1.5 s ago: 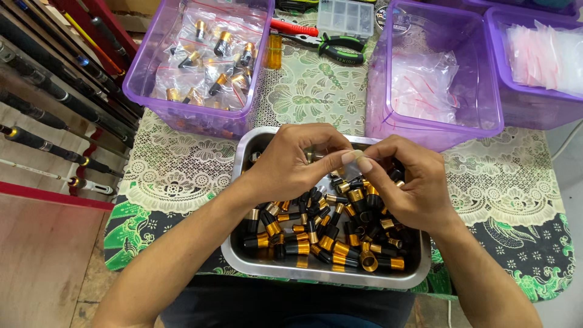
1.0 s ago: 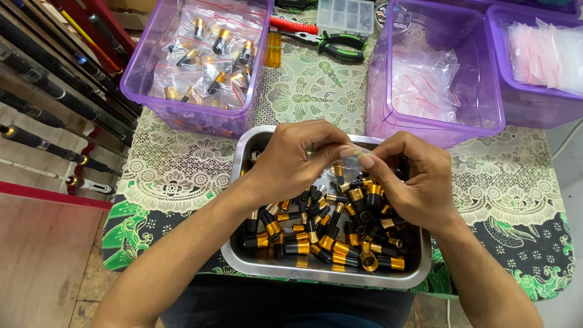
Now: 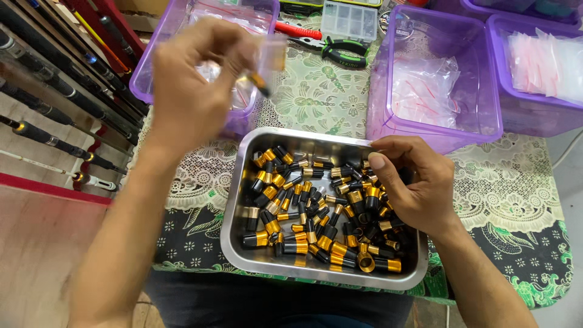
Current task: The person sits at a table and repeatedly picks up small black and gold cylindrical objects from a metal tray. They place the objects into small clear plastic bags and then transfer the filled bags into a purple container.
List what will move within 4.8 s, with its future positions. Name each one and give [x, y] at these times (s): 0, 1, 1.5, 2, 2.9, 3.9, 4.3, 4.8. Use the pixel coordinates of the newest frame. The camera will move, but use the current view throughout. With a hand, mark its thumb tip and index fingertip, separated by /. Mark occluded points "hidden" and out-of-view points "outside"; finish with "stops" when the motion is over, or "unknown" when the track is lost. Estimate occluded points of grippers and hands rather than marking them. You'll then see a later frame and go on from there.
small clear zip bag with a black and gold cap: [262, 66] [242, 94] [236, 98] stops
small clear zip bag: hidden hidden hidden hidden [421, 59] [338, 187] [340, 185] [342, 168]
left hand: [257, 52]/[255, 48] [251, 80]/[255, 82] unknown
right hand: [375, 158]/[376, 149] [372, 158]/[373, 152] [442, 125]/[444, 122] [457, 69]/[456, 78] [445, 49]/[442, 51] [361, 176]/[356, 156] [365, 179]/[360, 163] [361, 172]/[360, 157]

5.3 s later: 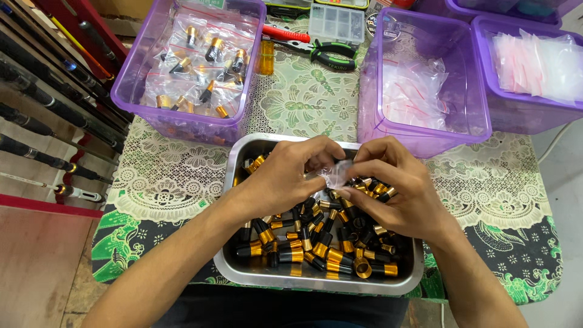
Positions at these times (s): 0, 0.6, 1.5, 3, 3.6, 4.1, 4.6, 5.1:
small clear zip bag: [333, 177] [330, 169] [332, 168] [328, 159] [336, 175] [332, 183] [336, 186] [339, 177]
wide black and gold cap: hidden hidden hidden hidden [378, 165] [362, 174] hidden hidden
left hand: [327, 180]/[342, 160] [345, 186]/[351, 143] [347, 170]/[348, 146] [346, 174]/[345, 134] [348, 188]/[363, 158] [348, 190]/[369, 166] [343, 177]/[373, 168] [351, 191]/[362, 179]
right hand: [341, 194]/[345, 175] [343, 178]/[342, 164] [338, 192]/[336, 164] [371, 216]/[354, 198] [382, 183]/[378, 155] [366, 184]/[366, 160] [354, 187]/[354, 181] [358, 177]/[360, 171]

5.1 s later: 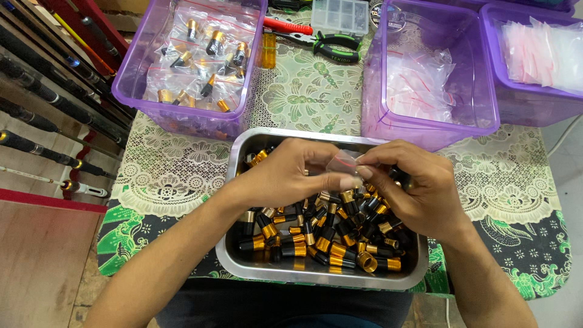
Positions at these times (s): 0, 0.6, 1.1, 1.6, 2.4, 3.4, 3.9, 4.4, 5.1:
small clear zip bag: [341, 170] [344, 173] [343, 175] [343, 176] [349, 161] [199, 85] hidden hidden [197, 94]
wide black and gold cap: hidden [344, 176] [345, 177] [343, 181] [339, 175] [200, 97] hidden hidden [197, 100]
left hand: [352, 185]/[364, 172] [348, 161]/[357, 160] [353, 165]/[363, 161] [349, 166]/[355, 169] [348, 156]/[351, 157] [204, 67]/[195, 43] [228, 90]/[218, 59] [234, 87]/[224, 61] [249, 55]/[229, 19]
right hand: [360, 170]/[362, 164] [366, 167]/[375, 153] [355, 169]/[360, 163] [353, 170]/[357, 168] [374, 158]/[382, 163] [376, 166]/[381, 173] [373, 167]/[379, 173] [373, 166]/[379, 169] [372, 165]/[378, 167]

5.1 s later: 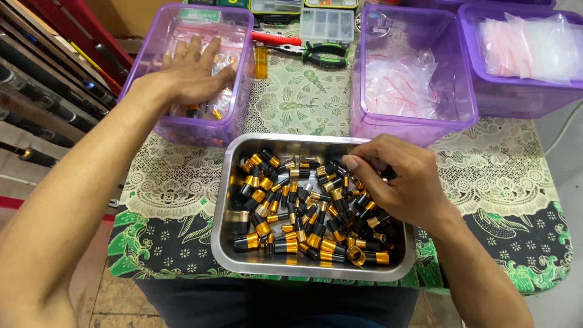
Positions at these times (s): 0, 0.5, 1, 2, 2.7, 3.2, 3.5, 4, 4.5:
small clear zip bag: hidden hidden hidden hidden [349, 137] [318, 167] [323, 167] [323, 158] [311, 158]
left hand: [236, 68]/[219, 37] [235, 68]/[220, 39] [235, 68]/[218, 38] [257, 2]/outside [330, 150]/[335, 128] [327, 165]/[326, 154] [324, 158]/[329, 160] [320, 152]/[327, 153] [330, 175]/[331, 134]
right hand: [348, 160]/[354, 161] [362, 150]/[368, 151] [417, 47]/[426, 55] [418, 64]/[404, 50] [351, 155]/[353, 120] [337, 155]/[339, 150] [345, 148]/[350, 167] [340, 162]/[335, 153] [332, 182]/[314, 153]

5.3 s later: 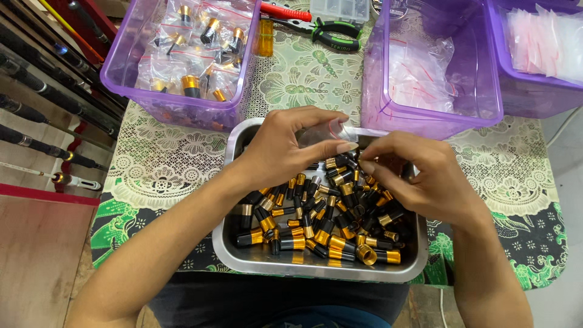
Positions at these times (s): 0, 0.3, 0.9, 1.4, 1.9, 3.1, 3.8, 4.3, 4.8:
small clear zip bag: [326, 135] [328, 134] [339, 145] [335, 152] [331, 153] [335, 164] [339, 157] [343, 151] [348, 148]
slim black and gold cap: hidden hidden [365, 155] [382, 138] [379, 132] [329, 174] hidden hidden hidden
left hand: [346, 149]/[348, 119] [347, 149]/[349, 119] [345, 150]/[362, 143] [342, 149]/[358, 151] [343, 144]/[343, 166] [338, 145]/[354, 180] [347, 179]/[373, 168] [349, 165]/[361, 158] [346, 139]/[348, 140]
right hand: [364, 171]/[362, 158] [365, 193]/[358, 176] [370, 164]/[365, 149] [383, 146]/[389, 132] [391, 136]/[392, 132] [356, 164]/[360, 148] [364, 156]/[367, 135] [369, 153]/[375, 126] [372, 148]/[381, 126]

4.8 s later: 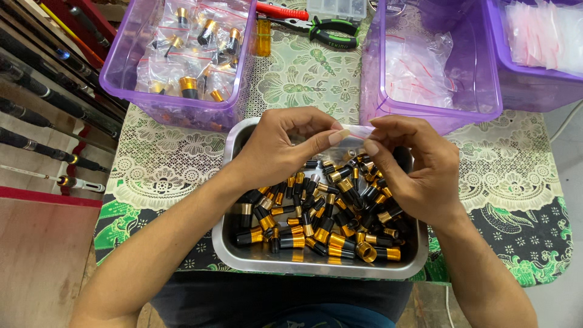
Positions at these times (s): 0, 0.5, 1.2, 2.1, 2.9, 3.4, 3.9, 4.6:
small clear zip bag: [344, 146] [346, 145] [345, 158] [344, 148] [345, 148] [269, 47] [219, 48] [223, 58]
slim black and gold cap: hidden hidden hidden hidden hidden [278, 74] [229, 69] [229, 69]
left hand: [341, 137]/[344, 137] [340, 134]/[342, 137] [347, 151]/[356, 154] [340, 136]/[341, 142] [341, 139]/[346, 138] [254, 22]/[257, 22] [219, 27]/[208, 13] [191, 72]/[218, 79]
right hand: [369, 145]/[377, 123] [371, 145]/[377, 125] [353, 152]/[357, 150] [369, 145]/[375, 149] [369, 146]/[379, 153] [376, 144]/[381, 152] [372, 147]/[379, 154] [368, 146]/[375, 154]

